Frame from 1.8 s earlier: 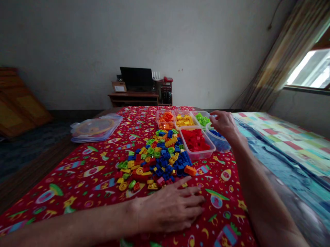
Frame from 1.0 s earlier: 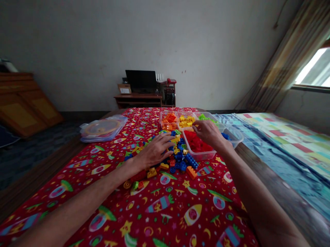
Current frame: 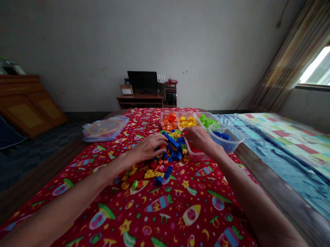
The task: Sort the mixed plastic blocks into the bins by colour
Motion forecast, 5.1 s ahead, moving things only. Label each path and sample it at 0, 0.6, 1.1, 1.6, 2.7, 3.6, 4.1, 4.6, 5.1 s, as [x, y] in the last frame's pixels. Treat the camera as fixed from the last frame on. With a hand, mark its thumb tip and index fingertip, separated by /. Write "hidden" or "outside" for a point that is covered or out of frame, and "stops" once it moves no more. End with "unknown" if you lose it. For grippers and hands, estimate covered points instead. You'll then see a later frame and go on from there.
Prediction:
long blue block: [174, 143] hidden hidden hidden [172, 136] [199, 117] hidden hidden hidden
left hand: [166, 151]/[167, 148] [145, 186]/[144, 157] [168, 158]/[166, 136] [137, 142]/[138, 138] [154, 148]/[162, 146] [157, 155]/[165, 151] [157, 152]/[163, 146] [153, 147]/[157, 144] [149, 151]/[151, 148]
right hand: [188, 135]/[185, 138] [171, 154]/[166, 151] [175, 149]/[172, 148] [171, 150]/[170, 151] [176, 137]/[177, 141] [202, 109]/[201, 111] [215, 114]/[212, 114] [170, 154]/[167, 153] [161, 150]/[159, 150]

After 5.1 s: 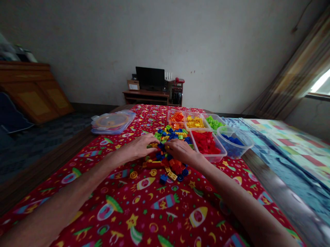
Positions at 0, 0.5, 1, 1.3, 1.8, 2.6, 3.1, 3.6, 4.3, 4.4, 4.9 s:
small yellow block: hidden [169, 139] [166, 137] [194, 111] hidden hidden hidden hidden hidden hidden hidden
left hand: [157, 148]/[159, 145] [159, 144]/[157, 141] [163, 139]/[163, 136] [153, 134]/[155, 134] [156, 148]/[157, 146] [156, 151]/[162, 150] [155, 152]/[162, 146] [156, 152]/[161, 142] [159, 148]/[161, 145] [159, 146]/[161, 144] [158, 144]/[160, 144]
right hand: [169, 148]/[167, 148] [170, 141]/[169, 140] [169, 140]/[162, 136] [194, 115]/[192, 110] [178, 142]/[176, 146] [170, 158]/[164, 154] [179, 132]/[174, 130] unknown

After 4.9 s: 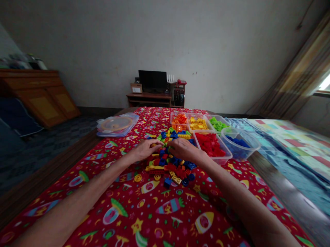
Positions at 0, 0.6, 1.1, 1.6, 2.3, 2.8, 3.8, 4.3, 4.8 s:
small orange block: hidden [170, 143] [170, 125] hidden hidden hidden hidden hidden hidden
left hand: [162, 147]/[164, 147] [164, 141]/[162, 140] [156, 138]/[157, 132] [156, 135]/[158, 134] [151, 140]/[153, 136] [153, 142]/[157, 139] stops
right hand: [172, 149]/[169, 150] [169, 145]/[170, 146] [168, 128]/[167, 127] [162, 152]/[161, 149] [178, 134]/[175, 131] [190, 123]/[189, 123] [188, 148]/[183, 146] [191, 143]/[188, 141] [234, 124]/[234, 118]

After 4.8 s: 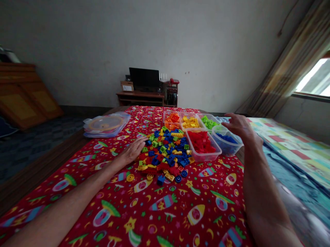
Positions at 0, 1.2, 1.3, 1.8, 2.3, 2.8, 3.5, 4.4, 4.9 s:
small blue block: hidden [180, 135] [194, 124] hidden hidden hidden hidden hidden hidden
bunch of blue blocks: hidden hidden hidden hidden [144, 145] [148, 146] [163, 146] hidden hidden
left hand: [145, 142]/[148, 140] [145, 144]/[149, 141] [145, 144]/[149, 141] [145, 144]/[149, 140] [148, 145]/[151, 140] [152, 147]/[155, 143] [161, 144]/[157, 135] [143, 152]/[148, 145] [144, 154]/[149, 150]
right hand: [223, 122]/[223, 117] [183, 138]/[177, 138] [194, 128]/[189, 127] [216, 120]/[213, 118] [168, 151]/[165, 153] [166, 153]/[165, 155] [160, 151]/[158, 146] [218, 125]/[220, 124] [167, 151]/[161, 151]

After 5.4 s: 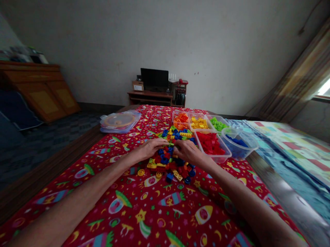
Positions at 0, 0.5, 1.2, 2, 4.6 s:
bunch of green blocks: hidden [154, 140] [149, 143] [162, 141] [213, 118]
left hand: [162, 147]/[169, 146] [156, 144]/[159, 142] [151, 146]/[154, 142] [162, 139]/[162, 135] [152, 140]/[155, 142]
right hand: [176, 150]/[176, 151] [168, 142]/[168, 142] [169, 142]/[168, 144] [159, 146]/[156, 142] [216, 118]/[211, 119]

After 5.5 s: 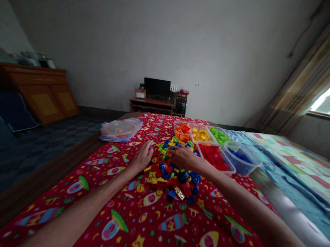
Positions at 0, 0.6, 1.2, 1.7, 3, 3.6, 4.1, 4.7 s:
small orange block: hidden hidden hidden hidden hidden [186, 153] [188, 122] hidden
left hand: [153, 150]/[154, 142] [153, 149]/[155, 147] [164, 156]/[165, 152] [161, 156]/[161, 155] [162, 157]/[164, 156] stops
right hand: [170, 160]/[168, 154] [169, 154]/[172, 153] [179, 153]/[169, 148] [184, 160]/[175, 151] [180, 164]/[174, 164] [181, 149]/[183, 152] [189, 122]/[190, 127] [193, 131]/[192, 134]

